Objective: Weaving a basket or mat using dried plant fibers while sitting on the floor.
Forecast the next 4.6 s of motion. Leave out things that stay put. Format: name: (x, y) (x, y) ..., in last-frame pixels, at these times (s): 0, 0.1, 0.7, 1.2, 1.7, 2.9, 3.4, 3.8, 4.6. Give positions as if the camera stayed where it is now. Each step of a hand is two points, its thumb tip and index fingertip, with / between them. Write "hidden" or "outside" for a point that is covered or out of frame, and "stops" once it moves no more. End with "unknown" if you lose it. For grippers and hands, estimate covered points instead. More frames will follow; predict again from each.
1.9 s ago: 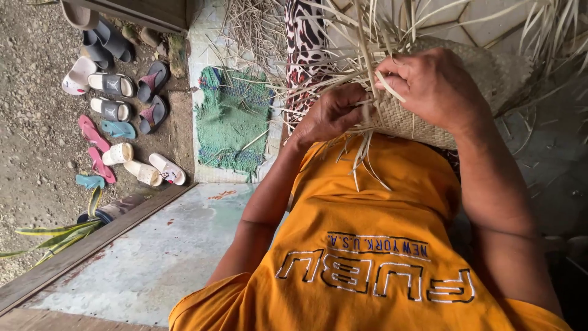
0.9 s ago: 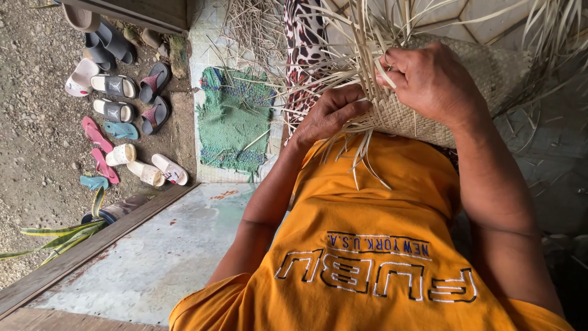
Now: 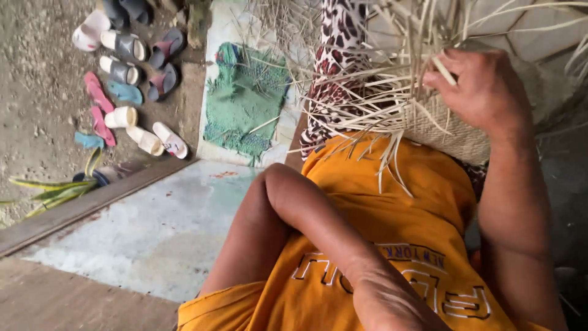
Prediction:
partly woven straw basket: (446, 120) (442, 117) (458, 121) (456, 111) (456, 111) (472, 121) (476, 126) (467, 118) (466, 115)
left hand: (413, 299)/(454, 311) (421, 323)/outside (408, 99)/(413, 83) (422, 82)/(426, 94) (416, 96)/(424, 101) (441, 101)/(438, 105) (432, 107)/(456, 90) (414, 91)/(428, 78) (418, 86)/(420, 94)
right hand: (428, 80)/(434, 63) (421, 79)/(437, 56) (431, 71)/(440, 65) (458, 75)/(457, 67) (450, 70)/(452, 68) (452, 84)/(450, 80) (439, 85)/(456, 75) (452, 90)/(456, 75) (459, 86)/(459, 81)

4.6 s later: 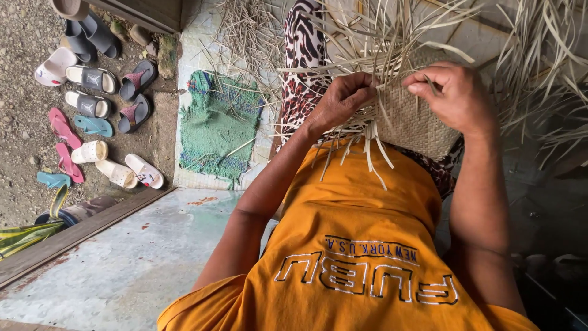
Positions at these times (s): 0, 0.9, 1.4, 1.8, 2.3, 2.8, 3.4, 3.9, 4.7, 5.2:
partly woven straw basket: (418, 112) (412, 113) (414, 117) (411, 115) (412, 111) (406, 113) (406, 107) (405, 92) (412, 82) (410, 86)
left hand: (374, 91)/(376, 97) (373, 94)/(378, 97) (375, 97)/(377, 102) (371, 85)/(372, 103) (365, 94)/(369, 99) (366, 92)/(365, 103) (365, 85)/(364, 93) (367, 75)/(369, 82) (369, 71)/(376, 76) (373, 70)/(379, 76)
right hand: (409, 89)/(408, 84) (397, 93)/(398, 78) (384, 99)/(385, 83) (386, 89)/(385, 85) (394, 93)/(385, 93) (383, 90)/(374, 94) (376, 83)/(373, 79) (379, 78)/(377, 70) (398, 56)/(407, 56) (382, 79)/(388, 70)

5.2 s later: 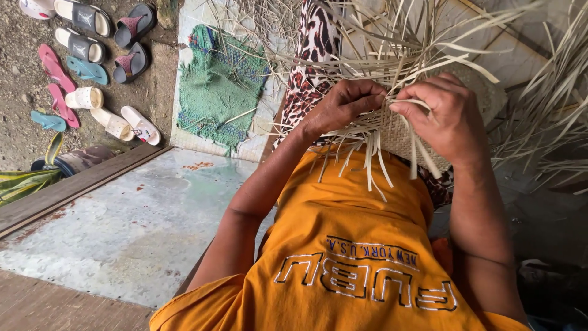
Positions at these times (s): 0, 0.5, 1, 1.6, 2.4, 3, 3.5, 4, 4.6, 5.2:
partly woven straw basket: (418, 124) (418, 119) (420, 120) (422, 124) (423, 126) (431, 123) (427, 122) (426, 126) (422, 125) (417, 123)
left hand: (382, 100)/(388, 105) (385, 100)/(386, 105) (383, 99)/(386, 108) (385, 98)/(392, 106) (387, 118)/(393, 103) (387, 101)/(382, 117) (385, 102)/(390, 113) (379, 108)/(391, 106) (357, 103)/(364, 102) (329, 324)/(389, 324)
right hand: (391, 108)/(399, 100) (381, 102)/(392, 105) (393, 103)/(393, 95) (401, 104)/(407, 106) (402, 98)/(409, 94) (432, 86)/(445, 88) (410, 114)/(420, 97) (408, 91)/(418, 106) (388, 98)/(415, 98) (386, 95)/(417, 100)

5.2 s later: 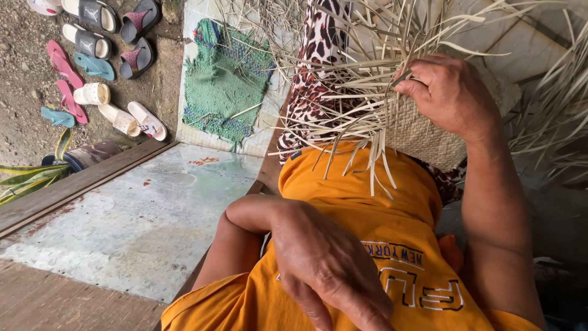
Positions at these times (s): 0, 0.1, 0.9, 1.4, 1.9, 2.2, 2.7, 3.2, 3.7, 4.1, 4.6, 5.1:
partly woven straw basket: (427, 118) (427, 119) (434, 127) (435, 126) (432, 124) (439, 126) (433, 124) (432, 117) (432, 106) (435, 97) (433, 114) (431, 114)
left hand: (334, 324)/(396, 326) (338, 324)/(394, 330) (386, 102)/(383, 95) (353, 100)/(356, 100) (340, 113)/(353, 104) (391, 97)/(400, 84) (393, 102)/(391, 104) (385, 99)/(386, 107) (386, 102)/(394, 98) (392, 97)/(398, 94) (390, 96)/(388, 106) (394, 97)/(391, 105)
right hand: (395, 89)/(427, 94) (396, 88)/(423, 94) (399, 90)/(432, 96) (400, 90)/(432, 97) (397, 89)/(425, 95) (404, 90)/(420, 89) (400, 91)/(417, 90) (420, 97)/(421, 86) (394, 99)/(398, 94) (404, 106)/(399, 100) (400, 86)/(405, 81) (405, 90)/(407, 91)

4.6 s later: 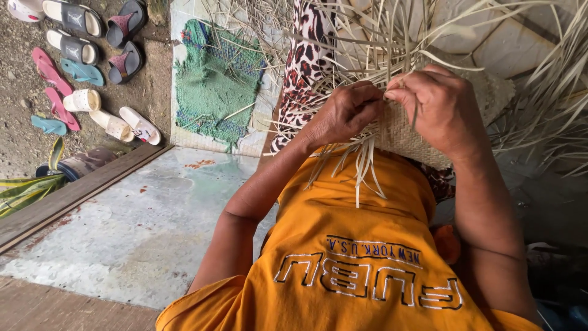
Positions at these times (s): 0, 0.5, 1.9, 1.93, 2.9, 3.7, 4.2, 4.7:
partly woven straw basket: (423, 120) (421, 119) (428, 123) (428, 123) (440, 106) (450, 133) (456, 128) (442, 92)
left hand: (379, 103)/(378, 112) (383, 104)/(380, 112) (391, 112)/(389, 115) (392, 110)/(389, 116) (408, 106)/(392, 121) (403, 110)/(400, 109) (408, 108)/(405, 108) (292, 53)/(316, 37)
right hand: (389, 92)/(394, 87) (394, 95)/(397, 96) (396, 95)/(404, 91) (397, 93)/(406, 89) (412, 116)/(399, 120) (418, 98)/(421, 109) (430, 110)/(421, 100) (389, 126)/(386, 115)

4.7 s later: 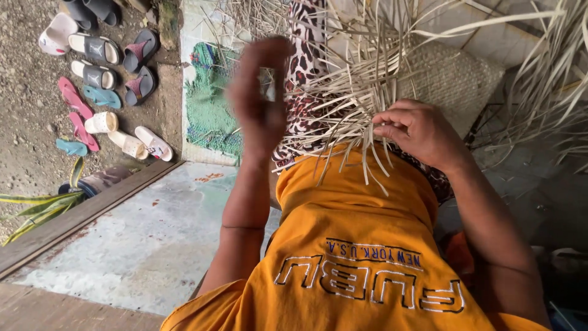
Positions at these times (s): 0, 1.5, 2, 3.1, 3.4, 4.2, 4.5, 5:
partly woven straw basket: (424, 92) (397, 110) (401, 113) (412, 119) (415, 120) (413, 114) (411, 115) (409, 118)
left hand: (275, 62)/(294, 46) (357, 108)/(361, 116) (362, 109)/(356, 117) (356, 112)/(374, 116) (369, 115)/(377, 118) (370, 110)/(365, 120) (372, 112)/(367, 121) (365, 111)/(378, 109)
right hand: (377, 127)/(375, 118) (381, 99)/(392, 101) (393, 95)/(401, 101) (393, 96)/(406, 98) (395, 97)/(408, 97) (435, 85)/(449, 71) (395, 116)/(383, 92) (380, 106)/(383, 101)

